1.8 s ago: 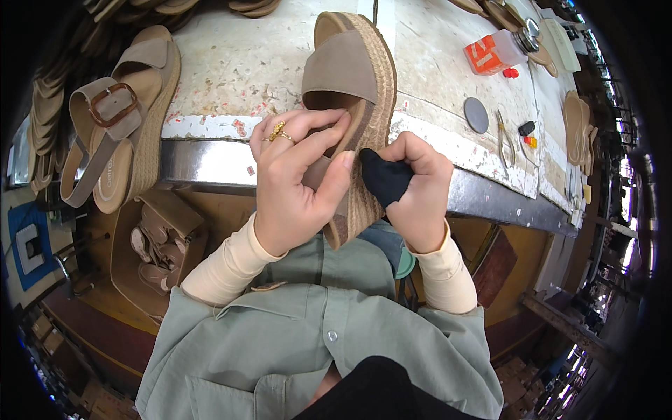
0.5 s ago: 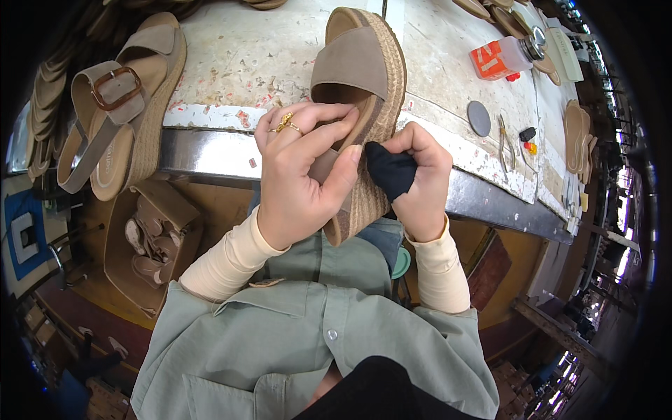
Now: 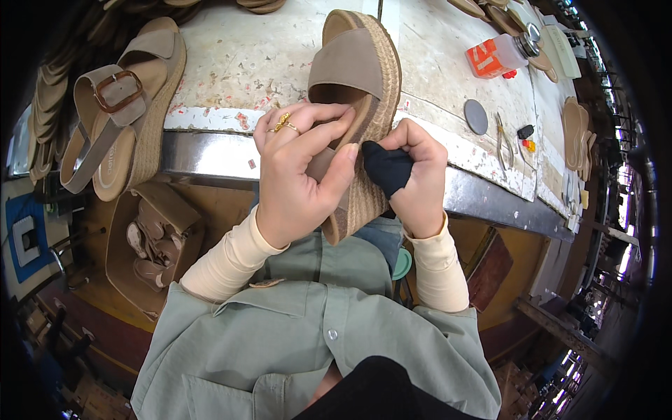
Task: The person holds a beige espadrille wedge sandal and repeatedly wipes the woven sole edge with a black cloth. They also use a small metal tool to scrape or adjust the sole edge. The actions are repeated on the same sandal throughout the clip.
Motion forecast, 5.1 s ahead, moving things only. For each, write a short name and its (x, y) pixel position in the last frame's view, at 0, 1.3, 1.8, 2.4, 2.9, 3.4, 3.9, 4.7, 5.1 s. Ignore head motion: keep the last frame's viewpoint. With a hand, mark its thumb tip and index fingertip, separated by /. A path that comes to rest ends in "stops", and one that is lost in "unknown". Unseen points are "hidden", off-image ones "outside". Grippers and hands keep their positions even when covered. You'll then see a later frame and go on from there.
black cloth: (386, 168) (389, 167) (410, 179) (386, 172) (386, 172) (388, 166) (391, 161) (396, 156) (392, 166)
right hand: (368, 149)/(383, 152) (373, 147)/(386, 151) (390, 152)/(400, 157) (366, 155)/(380, 162) (368, 152)/(380, 157) (370, 147)/(380, 151) stops

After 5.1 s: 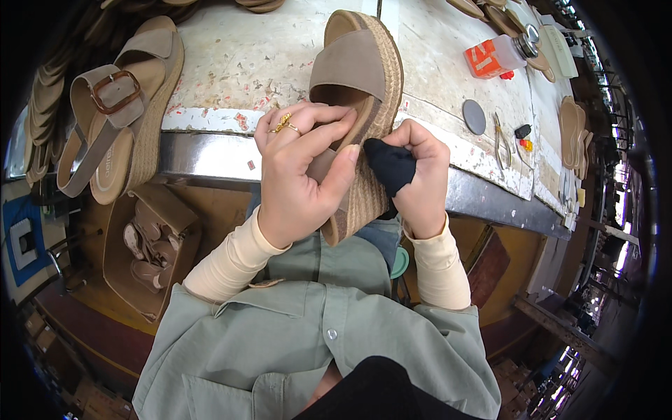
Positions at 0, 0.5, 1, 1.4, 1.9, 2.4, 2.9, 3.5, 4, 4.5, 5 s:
beige espadrille wedge sandal: (365, 119) (363, 119) (360, 128) (357, 127) (355, 123) (359, 122) (360, 122) (360, 123) (356, 126) (356, 124) (335, 124)
black cloth: (391, 166) (387, 163) (426, 175) (395, 158) (384, 152) (386, 151) (386, 154) (380, 160) (417, 159) (540, 88) (521, 79)
left hand: (351, 154)/(351, 125) (348, 152)/(347, 124) (347, 148)/(344, 112) (353, 127)/(350, 109) (352, 132)/(349, 110) (354, 130)/(349, 111) (356, 131)/(351, 112) (354, 132)/(349, 113) (350, 135)/(346, 113) (344, 136)/(343, 111) (327, 129)/(324, 109)
right hand: (370, 148)/(380, 153) (369, 143)/(380, 151) (412, 145)/(415, 149) (377, 140)/(384, 141) (365, 137)/(377, 145) (367, 135)/(379, 143) (368, 138)/(379, 146) (365, 141)/(377, 147) (408, 129)/(415, 138) (548, 65)/(541, 54) (527, 43)/(521, 40)

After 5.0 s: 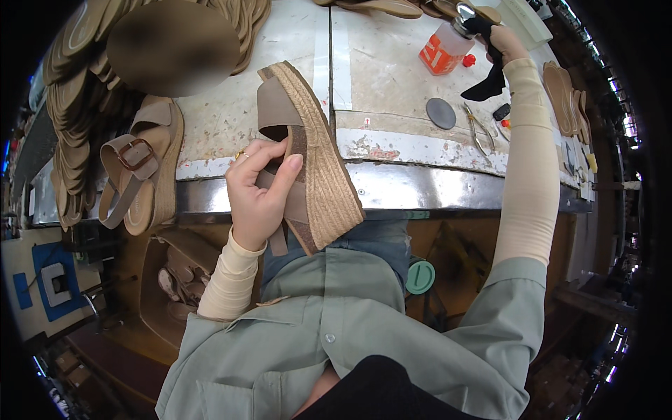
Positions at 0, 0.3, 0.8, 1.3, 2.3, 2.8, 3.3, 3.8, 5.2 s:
beige espadrille wedge sandal: (304, 153) (305, 153) (318, 151) stops
black cloth: (489, 61) (487, 61) (429, 136) (359, 166) stops
left hand: (298, 159)/(294, 143) (298, 158)/(294, 143) (313, 159)/(307, 140) (319, 158)/(310, 142) stops
right hand: (481, 22)/(476, 22) (481, 18)/(476, 19) (401, 105)/(408, 103) (340, 155)/(351, 159) stops

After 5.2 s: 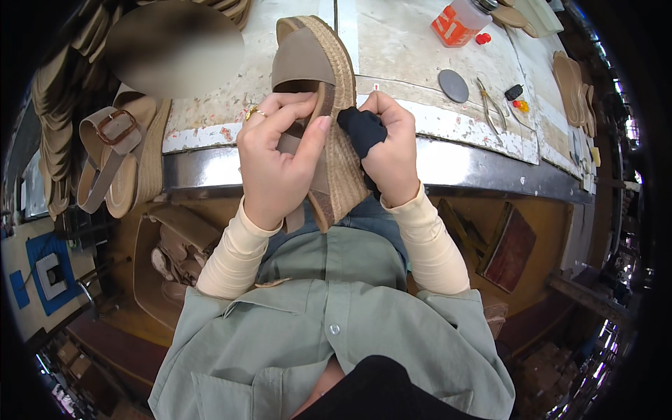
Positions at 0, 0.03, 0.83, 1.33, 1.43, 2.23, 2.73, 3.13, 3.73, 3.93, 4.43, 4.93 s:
black cloth: (362, 132) (362, 133) (365, 130) (393, 142) (387, 140) (366, 126) (365, 129) (366, 126) (364, 131) (377, 132) (362, 136) (414, 121)
right hand: (344, 117)/(356, 127) (343, 118)/(355, 127) (343, 114)/(355, 124) (366, 117)/(373, 115) (360, 118)/(369, 113) (344, 113)/(357, 103) (345, 113)/(357, 104) (346, 112)/(358, 105) (346, 115)/(357, 105) (352, 114)/(364, 96) (342, 127)/(356, 101) (399, 90)/(402, 80)

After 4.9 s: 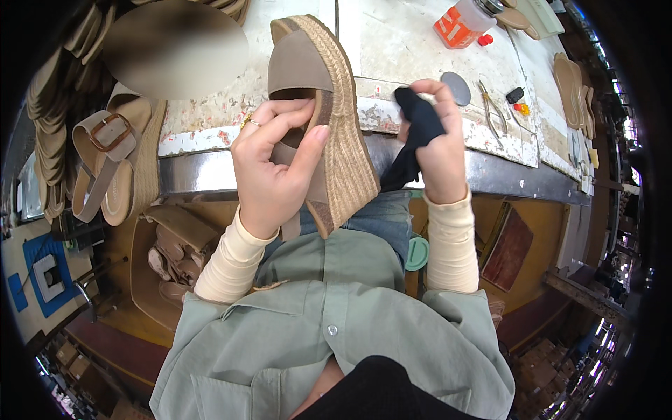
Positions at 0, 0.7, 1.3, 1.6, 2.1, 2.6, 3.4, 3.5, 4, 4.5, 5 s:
beige espadrille wedge sandal: (323, 121) (306, 125) (309, 124) (319, 125) (319, 124) (320, 124) (323, 123) (324, 123) (324, 123) (321, 124) (327, 124)
black cloth: (418, 131) (403, 84) stops
small metal nippers: (491, 108) (483, 130) (475, 149) (381, 185) (369, 180) (369, 178) (362, 202) (365, 199) (375, 165) (372, 164) (380, 169)
left hand: (322, 131)/(315, 111) (303, 132)/(298, 116) (312, 133)/(304, 117) (321, 135)/(314, 118) (317, 151)/(313, 117) (315, 153)/(314, 118) (326, 177)/(315, 171) (303, 161)/(295, 166) (253, 139)/(213, 88) (324, 157)/(306, 109) (327, 167)/(314, 126)
right hand: (402, 97)/(405, 86) (462, 84)/(468, 85) (490, 136)/(479, 142) (389, 169)/(380, 198) (371, 159)/(370, 194) (368, 161)/(368, 195) (365, 206)/(362, 215) (370, 194)/(364, 211) (374, 146)/(377, 181) (371, 147)/(376, 182) (381, 158)/(376, 184)

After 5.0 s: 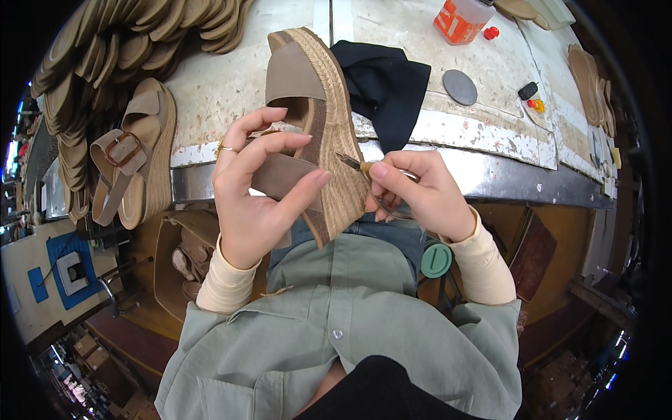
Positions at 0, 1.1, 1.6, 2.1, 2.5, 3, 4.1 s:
small metal nippers: (375, 177) (372, 170) (369, 167) (366, 205) (381, 160) (371, 156) (372, 156)
left hand: (318, 177)/(300, 139) (317, 168)/(295, 131) (314, 170)/(293, 132) (320, 201)/(313, 179) (186, 178)/(193, 204) (277, 179)/(252, 131) (318, 162)/(300, 112)
right hand: (373, 166)/(372, 192) (367, 153)/(370, 186) (362, 152)/(370, 182) (366, 207)/(366, 225) (375, 150)/(382, 182) (363, 141)/(376, 172) (363, 145)/(380, 172)

